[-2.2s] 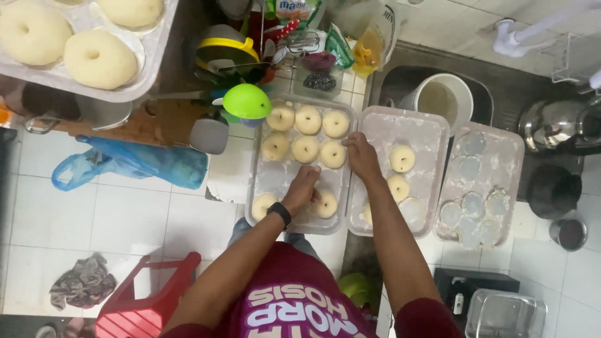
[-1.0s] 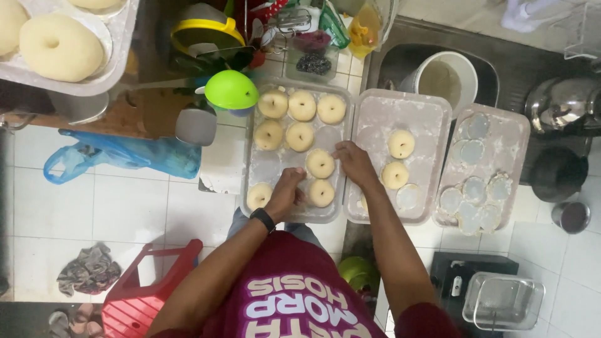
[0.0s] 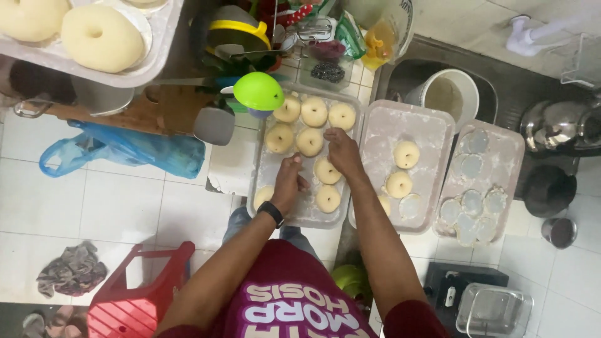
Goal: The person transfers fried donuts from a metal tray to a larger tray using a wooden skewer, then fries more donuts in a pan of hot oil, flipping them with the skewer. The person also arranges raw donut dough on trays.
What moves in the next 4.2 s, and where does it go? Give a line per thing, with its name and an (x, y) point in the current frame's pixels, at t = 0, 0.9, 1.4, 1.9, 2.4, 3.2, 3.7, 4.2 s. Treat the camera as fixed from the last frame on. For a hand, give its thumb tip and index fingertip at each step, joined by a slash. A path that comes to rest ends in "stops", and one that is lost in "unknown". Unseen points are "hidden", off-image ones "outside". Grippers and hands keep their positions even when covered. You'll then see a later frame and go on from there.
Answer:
left hand: (297, 157)/(299, 157) (277, 172)/(287, 174) (266, 180)/(278, 179) (268, 175)/(281, 175) (275, 172)/(288, 176) (272, 173)/(284, 179) (267, 173)/(282, 175) (241, 180)/(255, 185)
right hand: (332, 145)/(326, 133) (351, 153)/(347, 145) (344, 130)/(344, 117) (344, 127)/(343, 116) (343, 128)/(341, 117) (340, 130)/(341, 118) (361, 126)/(360, 117) (347, 196)/(346, 193)

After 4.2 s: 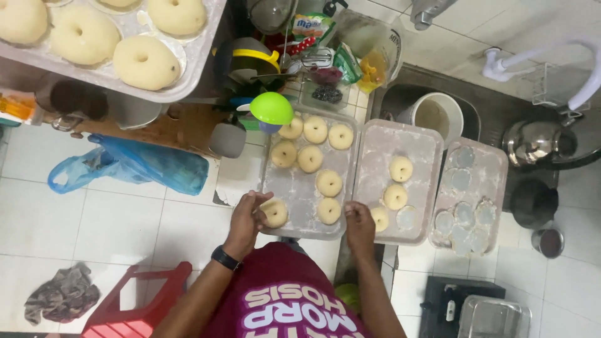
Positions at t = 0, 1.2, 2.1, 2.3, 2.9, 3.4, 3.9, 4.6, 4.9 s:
left hand: (251, 193)/(263, 198) (232, 197)/(244, 204) (235, 194)/(248, 202) (236, 196)/(250, 203) (241, 188)/(254, 195) (234, 189)/(246, 196) (235, 187)/(247, 194) stops
right hand: (349, 207)/(348, 205) (306, 171)/(312, 159) (300, 168)/(310, 158) (302, 165)/(310, 158) (293, 164)/(291, 153) (285, 164)/(286, 153) (281, 164)/(284, 153) (299, 146)/(297, 134) (297, 135)/(298, 111)

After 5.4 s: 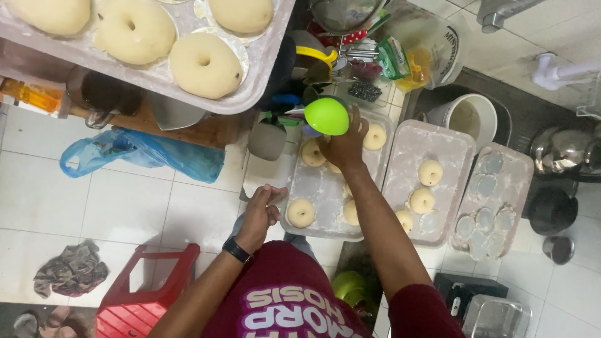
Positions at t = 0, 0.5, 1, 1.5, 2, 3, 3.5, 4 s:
left hand: (265, 186)/(277, 193) (265, 185)/(277, 191) (266, 185)/(279, 191) (264, 185)/(276, 191) (260, 186)/(272, 193) (275, 198)/(286, 209) (283, 197)/(288, 208) (293, 232)/(305, 244)
right hand: (323, 135)/(333, 113) (316, 137)/(330, 114) (322, 136)/(339, 109) (361, 140)/(358, 131) (358, 144)/(358, 132) (331, 233)/(331, 218) (338, 250)/(337, 237) (349, 283)/(347, 270)

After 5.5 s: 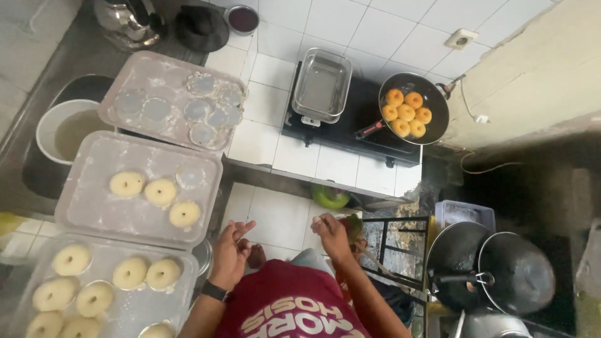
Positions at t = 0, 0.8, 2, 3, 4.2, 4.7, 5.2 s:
thin wooden skewer: hidden (341, 96) (445, 133) (428, 131) (421, 127) (428, 118) (420, 114)
left hand: (232, 223)/(242, 227) (255, 184)/(265, 188) (282, 148)/(289, 152) (283, 146)/(290, 151) (356, 138)/(347, 131) (356, 142)/(355, 134) (360, 143)/(356, 133)
right hand: (318, 221)/(314, 225) (336, 110)/(337, 99) (447, 143)/(440, 142) (438, 139)/(437, 137) (434, 128)/(432, 127) (436, 119)/(433, 117) (428, 112)/(424, 112)

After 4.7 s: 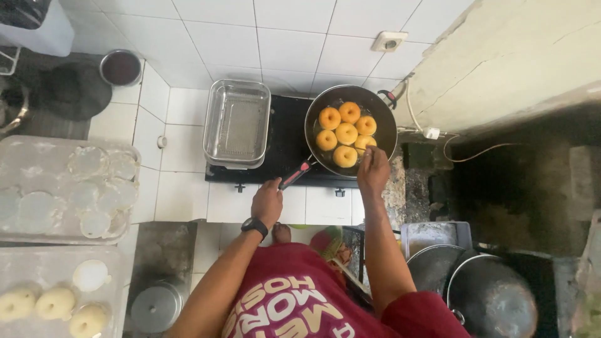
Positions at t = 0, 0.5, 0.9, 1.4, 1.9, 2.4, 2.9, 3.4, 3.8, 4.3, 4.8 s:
thin wooden skewer: (361, 149) (352, 145) (363, 144) (357, 137) (360, 147) (363, 145) (363, 142) (362, 130) (359, 126) (359, 123) (360, 132)
right hand: (369, 150)/(367, 147) (359, 142)/(357, 140) (374, 144)/(372, 141) (379, 135)/(374, 132) (387, 153)/(384, 151) (387, 152)/(384, 150) (387, 151)/(384, 148) (374, 136)/(372, 131) (369, 133)/(368, 127) (371, 128)/(369, 123) (371, 139)/(369, 134)

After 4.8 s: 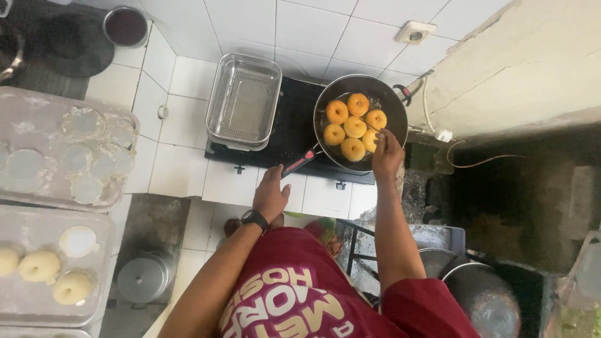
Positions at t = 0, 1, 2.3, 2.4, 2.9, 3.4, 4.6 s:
thin wooden skewer: (373, 126) (396, 136) (354, 129) (352, 129) (354, 120) (358, 134) (371, 157)
right hand: (383, 135)/(382, 129) (414, 141)/(414, 138) (368, 133)/(365, 129) (363, 133)/(361, 129) (363, 129)/(360, 124) (377, 140)/(373, 135) (395, 166)/(391, 163)

